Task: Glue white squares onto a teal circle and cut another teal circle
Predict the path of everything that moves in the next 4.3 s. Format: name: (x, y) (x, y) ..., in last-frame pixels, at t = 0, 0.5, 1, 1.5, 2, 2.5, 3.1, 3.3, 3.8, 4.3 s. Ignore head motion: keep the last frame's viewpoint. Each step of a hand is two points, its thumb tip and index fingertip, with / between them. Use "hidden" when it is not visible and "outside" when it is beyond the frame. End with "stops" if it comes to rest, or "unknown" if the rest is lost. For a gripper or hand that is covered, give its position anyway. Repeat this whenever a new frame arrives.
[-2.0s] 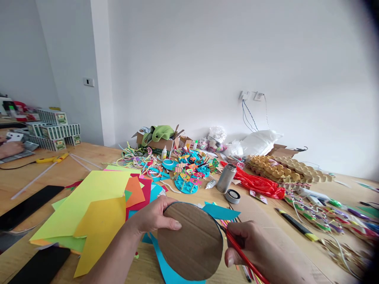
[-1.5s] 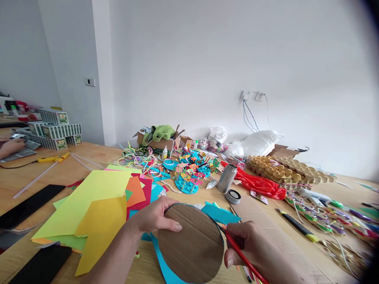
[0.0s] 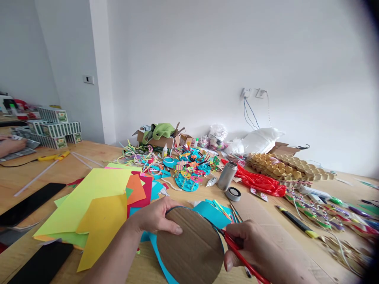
teal-faced cardboard circle: (191, 246) (187, 253) (172, 238) (174, 184) (175, 184) (185, 191) (195, 186) (191, 187) (191, 188) (189, 190)
red-handled scissors: (235, 249) (237, 244) (230, 253) (204, 254) (193, 258) (198, 259) stops
large teal sheet with cutout: (207, 212) (207, 219) (203, 257) (191, 235) stops
left hand: (182, 236)/(189, 226) (177, 240)/(186, 231) (156, 214)/(164, 203) (164, 182)/(164, 174) (168, 187)/(171, 180) (173, 199)/(189, 197) (173, 180)/(171, 173) (180, 190)/(179, 182) (185, 194)/(182, 185) (180, 192)/(176, 183)
right hand: (215, 256)/(238, 259) (216, 246)/(237, 255) (213, 265)/(234, 264) (201, 267)/(206, 253) (197, 276)/(195, 254) (208, 190)/(200, 199) (209, 193)/(204, 192) (206, 195)/(202, 192) (204, 196)/(202, 200) (202, 198)/(200, 201)

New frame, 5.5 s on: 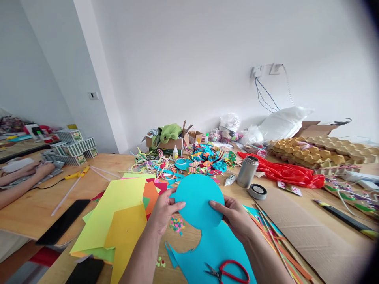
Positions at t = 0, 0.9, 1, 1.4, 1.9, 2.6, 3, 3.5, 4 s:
teal-faced cardboard circle: (200, 201) (197, 199) (198, 200) (212, 192) outside outside stops
red-handled scissors: (227, 273) (227, 273) (227, 273) (227, 273) (227, 273) outside outside (212, 267) (195, 250)
left hand: (188, 202)/(183, 190) (185, 201)/(180, 189) (187, 203)/(182, 191) (180, 197)/(175, 185) (169, 188)/(169, 184) (180, 230)/(188, 225) (164, 249)/(174, 251) (167, 243)/(173, 246) (167, 239)/(173, 240)
right hand: (211, 201)/(209, 204) (207, 202)/(205, 204) (208, 201)/(206, 203) (224, 193)/(222, 191) outside outside (236, 283)/outside (213, 274)/(213, 276) (189, 271)/(201, 255)

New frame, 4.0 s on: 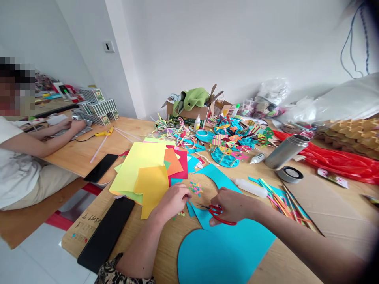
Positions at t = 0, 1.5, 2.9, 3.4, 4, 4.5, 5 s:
teal-faced cardboard circle: (207, 261) (207, 261) (207, 261) (207, 261) (209, 271) (207, 265) (222, 257)
red-handled scissors: (216, 211) outside outside stops
small teal paper scrap: (191, 208) (248, 231) outside outside outside outside hidden
left hand: (187, 197)/(192, 199) (231, 213)/(226, 206) (205, 231)/(210, 218) (181, 252)/(180, 228) (182, 260)/(183, 233) (190, 253)/(181, 257) (190, 242)/(186, 228)
right hand: (209, 225)/(220, 216) outside (283, 241)/(280, 236) (234, 233)/(235, 228) (229, 269)/(229, 255) (225, 256)/(229, 253) (235, 247)/(250, 250)

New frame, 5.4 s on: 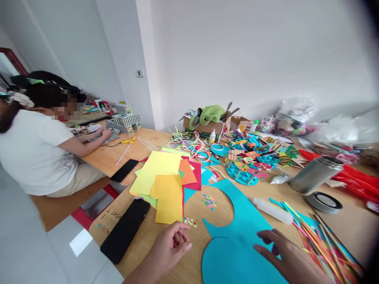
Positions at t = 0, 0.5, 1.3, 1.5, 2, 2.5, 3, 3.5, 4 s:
golden yellow paper piece: (168, 196) (168, 196) (181, 163) (180, 166) (175, 164) (163, 175) (163, 175) (163, 176) (165, 178)
black smartphone: (127, 229) (127, 229) (133, 216) (131, 218) (118, 226) (123, 216) stops
left hand: (191, 245)/(191, 232) (149, 187)/(150, 183) (131, 236)/(134, 204) (126, 238)/(131, 206) (123, 229)/(122, 204) (153, 171)/(149, 164) (157, 175)/(150, 160) (149, 167)/(153, 164) (156, 162)/(155, 161)
right hand: (255, 245)/(254, 241) (186, 188)/(190, 190) (194, 157)/(196, 158) (193, 160)/(195, 161) (189, 159)/(188, 160) (174, 164)/(176, 164) (170, 165)/(173, 166) stops

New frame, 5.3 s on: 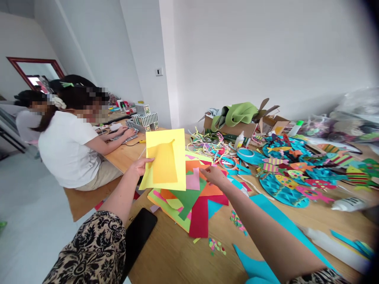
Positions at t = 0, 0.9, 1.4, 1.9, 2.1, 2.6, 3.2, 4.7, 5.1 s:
golden yellow paper piece: (163, 163) (161, 155) (178, 181) (180, 182) (180, 182) (179, 183) (175, 158) (183, 186) (168, 167)
pale yellow paper sheet: (164, 160) (162, 151) (180, 179) (182, 181) (182, 180) (180, 178) (177, 156) (183, 186) (171, 165)
bunch of orange and green papers: (198, 183) (198, 183) (206, 179) (205, 177) (204, 177) (192, 206) (208, 144) (211, 177) (197, 158)
left hand: (156, 162)/(159, 159) (153, 153)/(156, 151) (174, 165)/(174, 167) (174, 169)/(172, 167) (174, 169)/(172, 167) (173, 167)/(172, 166) (159, 148)/(167, 156) (173, 167)/(174, 172) (159, 164)/(164, 162)
right hand: (198, 169)/(203, 174) (209, 177)/(211, 175) (204, 167)/(205, 168) (205, 164)/(198, 168) (201, 168)/(197, 171) (191, 173)/(191, 172) (190, 156)/(192, 152) (195, 187)/(196, 183) (208, 159)/(201, 168)

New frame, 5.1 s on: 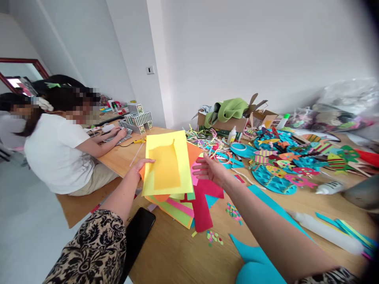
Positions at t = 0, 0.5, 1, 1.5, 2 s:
golden yellow paper piece: (165, 166) (152, 149) (180, 156) (184, 174) (184, 175)
pale yellow paper sheet: (167, 163) (154, 148) (182, 153) (184, 172) (184, 173)
bunch of orange and green papers: (192, 155) (159, 175) (205, 148) (204, 166) (203, 166)
dark red paper piece: (204, 200) (205, 200) (205, 198) (216, 183) (215, 180)
left hand: (155, 163)/(160, 161) (142, 152)/(146, 147) (168, 151)/(171, 152) (173, 162)/(170, 160) (173, 164)/(170, 161)
right hand: (203, 155)/(196, 164) (196, 198)/(200, 188) (204, 178)/(206, 180) (219, 173)/(221, 172) (220, 168)/(221, 167)

